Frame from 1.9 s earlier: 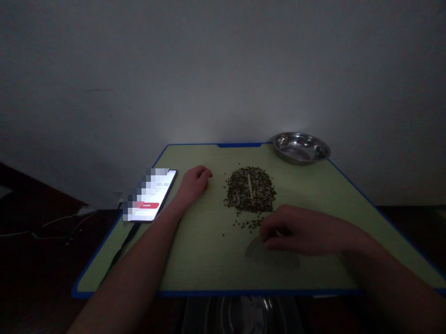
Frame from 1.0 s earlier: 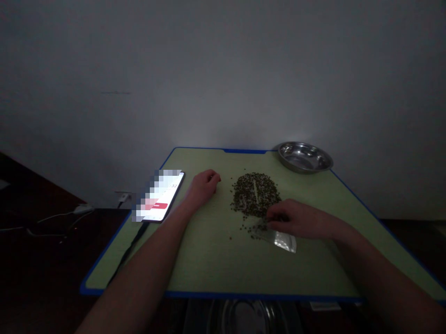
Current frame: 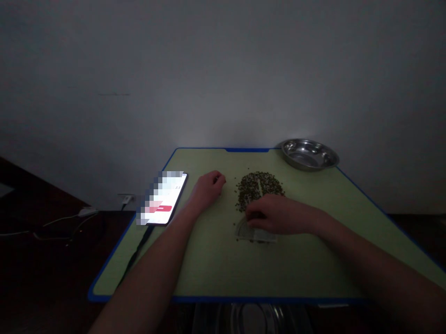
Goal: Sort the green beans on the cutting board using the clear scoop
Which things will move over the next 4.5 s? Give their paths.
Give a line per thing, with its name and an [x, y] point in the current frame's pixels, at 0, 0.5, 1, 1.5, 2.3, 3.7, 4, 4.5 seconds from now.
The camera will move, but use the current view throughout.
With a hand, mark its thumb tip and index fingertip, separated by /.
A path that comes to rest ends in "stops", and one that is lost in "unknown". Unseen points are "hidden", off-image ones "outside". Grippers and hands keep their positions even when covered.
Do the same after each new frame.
clear semicircular plastic scoop: [256, 232] [256, 255] [270, 251] [265, 278] [269, 273] [304, 222] [302, 227] [293, 230]
right hand: [252, 225]/[253, 228] [249, 249]/[245, 250] [263, 246]/[266, 248] [258, 270]/[258, 272] [262, 270]/[262, 270] [297, 215]/[306, 218] [293, 220]/[302, 222] [285, 222]/[293, 226]

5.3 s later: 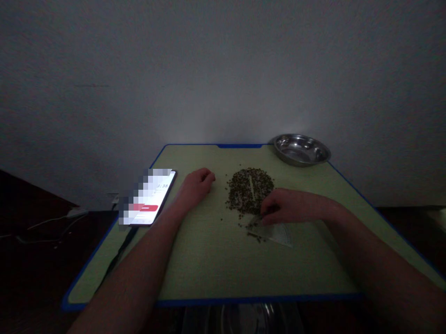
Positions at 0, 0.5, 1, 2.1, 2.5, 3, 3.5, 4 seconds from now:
clear semicircular plastic scoop: [272, 233] [262, 239] [259, 259] [264, 257] [293, 207] [292, 220] [284, 221] [276, 224]
right hand: [263, 224]/[268, 226] [253, 232]/[255, 231] [251, 256]/[254, 253] [259, 253]/[264, 251] [284, 197]/[297, 199] [282, 214]/[290, 215] [277, 212]/[285, 214] [273, 216]/[282, 218]

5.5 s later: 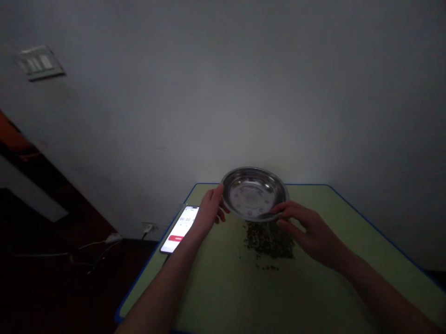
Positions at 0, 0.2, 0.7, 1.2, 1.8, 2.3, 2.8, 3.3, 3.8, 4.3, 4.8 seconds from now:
clear semicircular plastic scoop: [273, 219] [265, 226] [273, 221] [271, 220] [272, 217] [273, 216] [274, 215] [274, 217] [276, 231] [305, 267] [303, 272]
shallow stainless steel bowl: [254, 194] [239, 200] [189, 202] stops
left hand: [223, 186]/[224, 197] [211, 201]/[211, 206] [170, 210]/[170, 215] [170, 209]/[171, 217] [198, 222]/[180, 220] [201, 219]/[184, 220] [183, 211]/[179, 201] [177, 226]/[176, 225] [219, 215]/[220, 217] [239, 216]/[237, 219] [240, 222]/[239, 225]
right hand: [279, 222]/[280, 228] [272, 232]/[277, 240] [279, 218]/[284, 229] [279, 216]/[285, 228] [278, 214]/[283, 224] [279, 214]/[285, 224] [278, 213]/[285, 224] [278, 214]/[287, 224] [276, 227]/[285, 235] [297, 258]/[303, 266] [294, 258]/[303, 264]

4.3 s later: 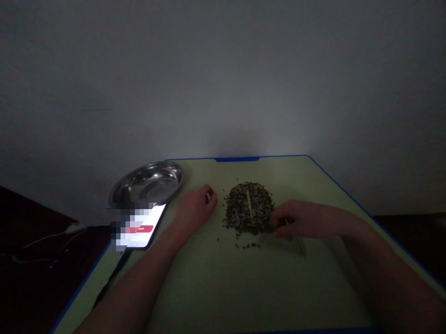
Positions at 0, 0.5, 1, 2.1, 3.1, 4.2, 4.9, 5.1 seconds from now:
clear semicircular plastic scoop: [285, 241] [282, 246] [277, 246] [262, 251] [262, 307] [266, 314] [274, 256] [275, 251]
right hand: [277, 234]/[283, 240] [273, 234]/[282, 238] [268, 237]/[277, 242] [253, 243]/[257, 246] [252, 303]/[257, 299] [255, 315]/[261, 310] [266, 249]/[276, 255] [264, 238]/[275, 243]

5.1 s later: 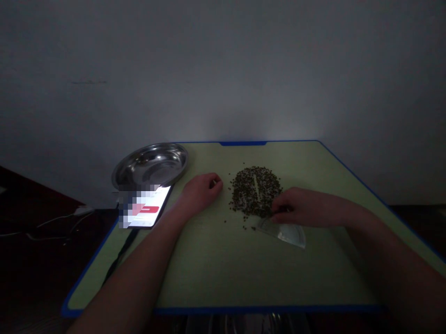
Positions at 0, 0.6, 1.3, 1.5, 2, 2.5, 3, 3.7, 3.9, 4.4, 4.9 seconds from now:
clear semicircular plastic scoop: [282, 233] [280, 241] [276, 234] [276, 235] [274, 242] [274, 232] [268, 228] [229, 213] [231, 228] [238, 245] [236, 269]
right hand: [272, 220]/[281, 225] [270, 232]/[279, 237] [266, 226]/[278, 231] [267, 228]/[278, 233] [264, 231]/[274, 236] [266, 220]/[278, 226] [261, 215]/[270, 221] [228, 211]/[232, 212] [226, 223]/[228, 223] [231, 241]/[233, 239] [230, 263]/[233, 258]

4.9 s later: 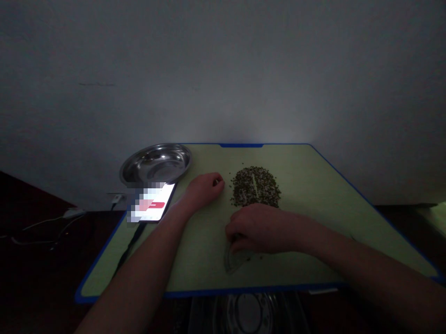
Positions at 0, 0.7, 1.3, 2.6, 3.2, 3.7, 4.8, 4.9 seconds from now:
clear semicircular plastic scoop: [238, 257] [256, 272] [254, 275] [274, 241] [253, 214] [258, 182] [259, 174] [271, 170]
right hand: [233, 252]/[234, 248] [243, 267]/[248, 264] [247, 269]/[251, 270] [273, 234]/[273, 237] [249, 211]/[250, 211] [254, 174]/[255, 176] [262, 171]/[260, 177] [276, 168]/[272, 171]

